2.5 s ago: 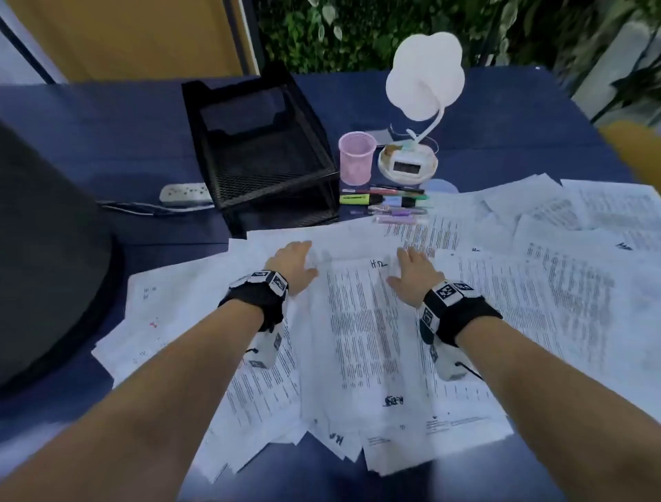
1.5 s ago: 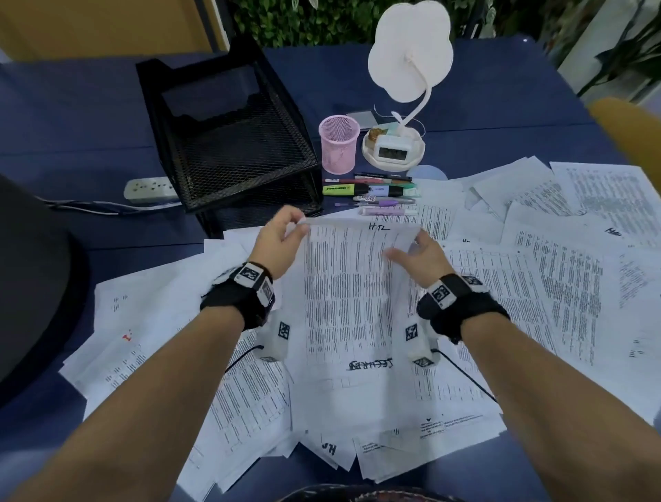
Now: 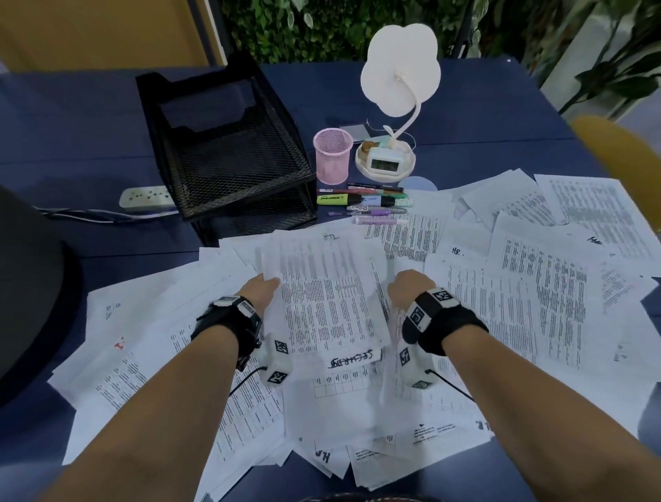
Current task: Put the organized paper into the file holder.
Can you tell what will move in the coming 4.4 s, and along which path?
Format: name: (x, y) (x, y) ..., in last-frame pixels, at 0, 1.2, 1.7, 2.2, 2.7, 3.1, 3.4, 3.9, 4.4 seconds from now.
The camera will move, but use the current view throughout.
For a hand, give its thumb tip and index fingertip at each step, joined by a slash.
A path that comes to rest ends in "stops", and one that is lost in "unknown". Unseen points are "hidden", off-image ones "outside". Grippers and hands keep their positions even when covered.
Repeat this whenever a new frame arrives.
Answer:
paper stack marked HR: (325, 305) (372, 303) (396, 301) (366, 319) (373, 308) (353, 302) (348, 295) (348, 294) (356, 265)
light purple highlighter: (379, 219) (379, 219) (379, 219) (379, 219) (379, 219) (379, 219) (407, 234) (386, 203) hidden
left hand: (278, 278)/(273, 280) (297, 265)/(297, 272) (347, 282)/(337, 268) (327, 265)/(307, 272) (348, 287)/(329, 279) (302, 278)/(296, 271) (302, 277)/(284, 269) (302, 276)/(294, 274) (308, 248)/(306, 237)
right hand: (394, 284)/(396, 294) (411, 286)/(455, 274) (419, 275)/(457, 272) (406, 289)/(403, 277) (404, 284)/(414, 277) (427, 264)/(424, 256) (406, 249)/(403, 243) (384, 223)/(382, 206) (393, 246)/(403, 242)

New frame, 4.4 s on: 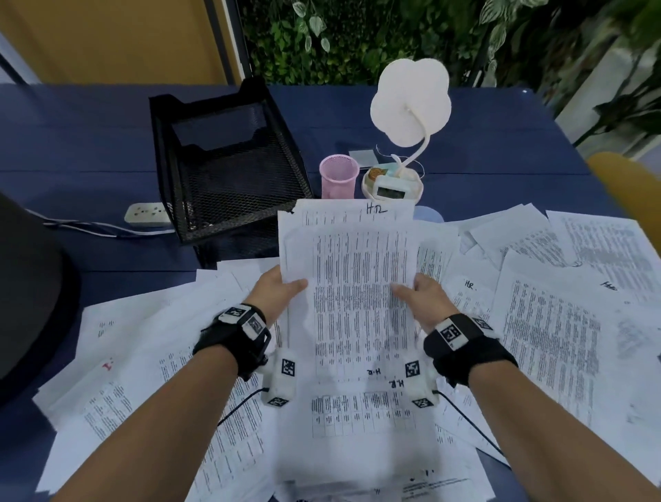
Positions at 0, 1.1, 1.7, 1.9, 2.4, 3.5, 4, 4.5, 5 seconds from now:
paper stack marked HR: (353, 300) (380, 324) (153, 162) (133, 148) (147, 139) (204, 223) stops
unmarked printed paper stack: hidden (357, 359) (357, 359) (357, 359) (357, 359) (357, 359) (362, 355) (361, 325) (353, 356)
left hand: (305, 279)/(304, 267) (308, 231)/(307, 212) (226, 229)/(200, 195) (201, 211)/(185, 179) (200, 205)/(190, 185) (289, 314)/(286, 294) (327, 329)/(312, 304) (304, 293)/(301, 287) (287, 313)/(281, 303)
right hand: (393, 281)/(404, 277) (420, 256)/(420, 236) (334, 210)/(320, 196) (312, 191)/(302, 183) (293, 179)/(291, 171) (392, 319)/(392, 308) (398, 355)/(404, 323) (411, 318)/(412, 323) (409, 345)/(424, 352)

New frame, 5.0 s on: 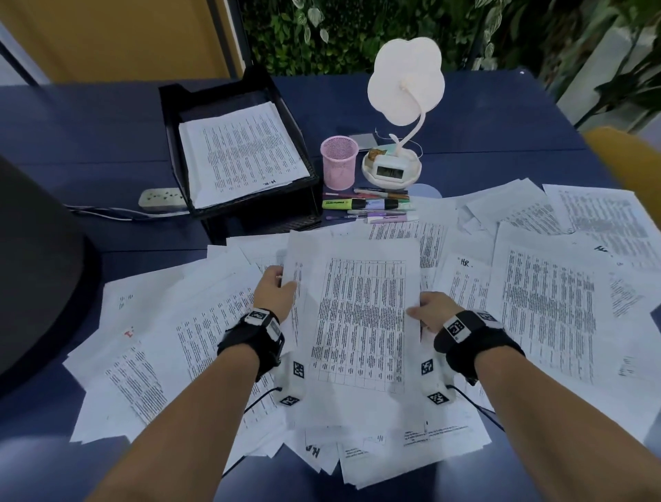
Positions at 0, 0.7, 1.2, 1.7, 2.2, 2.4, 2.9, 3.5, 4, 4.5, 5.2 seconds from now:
unmarked printed paper stack: (356, 323) (354, 279) (357, 216) (356, 203) (360, 205) (320, 166) (344, 181) (348, 232) (337, 228) (324, 182) (356, 204)
left hand: (293, 281)/(287, 273) (315, 263)/(301, 240) (307, 217)/(299, 200) (302, 216)/(289, 196) (306, 210)/(298, 192) (280, 193)/(246, 192) (239, 183)/(258, 180) (283, 233)/(278, 224) (291, 203)/(287, 212) (282, 178)/(228, 177) (302, 222)/(299, 208)
right hand: (409, 309)/(422, 313) (395, 273)/(405, 271) (404, 224)/(405, 215) (403, 219)/(411, 202) (399, 218)/(404, 216) (400, 233)/(406, 239) (432, 208)/(433, 198) (416, 225)/(422, 212) (398, 197)/(395, 202) (401, 195)/(393, 186) (395, 230)/(392, 207)

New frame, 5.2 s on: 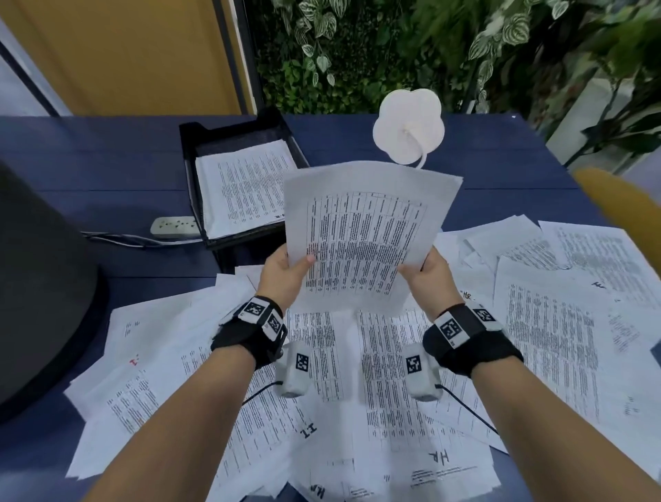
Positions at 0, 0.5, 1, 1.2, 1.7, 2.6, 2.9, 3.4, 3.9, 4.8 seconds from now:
unmarked printed paper stack: (364, 238) (309, 192) (244, 156) (238, 157) (233, 168) (237, 176) stops
paper stack marked IT: (265, 416) (265, 416) (265, 416) (265, 416) (265, 416) (265, 416) (253, 391) (266, 377) (277, 369) (334, 349)
left hand: (313, 255)/(310, 241) (278, 218)/(254, 212) (223, 232)/(220, 207) (215, 213)/(209, 188) (219, 221)/(214, 225) (231, 328)/(216, 300) (229, 348)/(210, 312) (227, 317)/(221, 303) (255, 286)/(250, 283) (241, 282)/(242, 278)
right hand: (401, 264)/(398, 242) (376, 264)/(371, 250) (320, 216)/(309, 201) (309, 200)/(306, 188) (306, 205)/(312, 201) (324, 323)/(330, 312) (331, 325)/(352, 308) (327, 323)/(338, 316) (309, 318)/(322, 313) (370, 307)/(389, 301)

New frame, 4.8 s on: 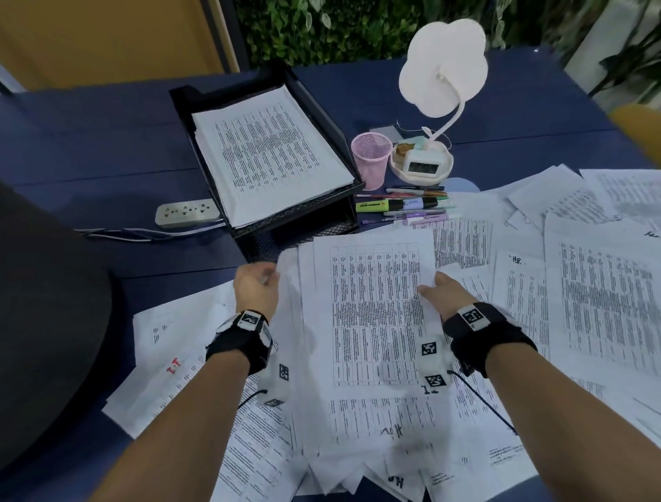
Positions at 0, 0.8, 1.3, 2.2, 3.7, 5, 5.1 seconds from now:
paper stack marked IT: (372, 326) (371, 315) (368, 240) (365, 233) (368, 243) (367, 188) (379, 215)
left hand: (274, 271)/(272, 266) (333, 270)/(322, 253) (305, 203)/(297, 175) (308, 227)/(295, 210) (292, 232)/(280, 222) (317, 212)/(313, 209) (329, 225)/(321, 209)
right hand: (420, 284)/(435, 275) (414, 278)/(425, 275) (409, 232)/(411, 224) (424, 227)/(427, 194) (444, 228)/(448, 212) (426, 220)/(422, 199) (424, 228)/(423, 206)

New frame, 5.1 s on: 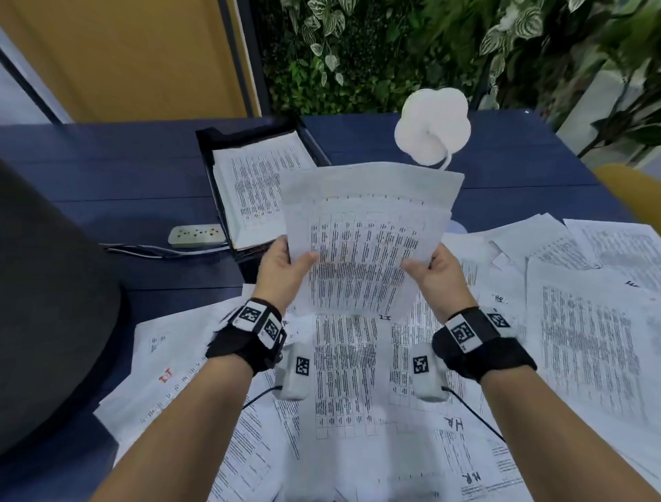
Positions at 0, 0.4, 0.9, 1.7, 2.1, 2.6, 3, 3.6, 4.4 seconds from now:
paper stack marked IT: (364, 246) (368, 248) (315, 208) (273, 172) (274, 187) stops
left hand: (318, 252)/(311, 238) (322, 251)/(317, 243) (290, 213)/(261, 203) (243, 213)/(234, 188) (244, 221)/(242, 225) (262, 246)/(261, 232) (309, 286)/(307, 268) (331, 313)/(308, 298) (388, 312)/(355, 284)
right hand: (403, 261)/(402, 241) (404, 261)/(404, 242) (393, 266)/(384, 256) (339, 201)/(334, 190) (338, 209)/(339, 209) (361, 253)/(358, 242) (411, 318)/(408, 308) (424, 346)/(423, 326) (432, 329)/(441, 309)

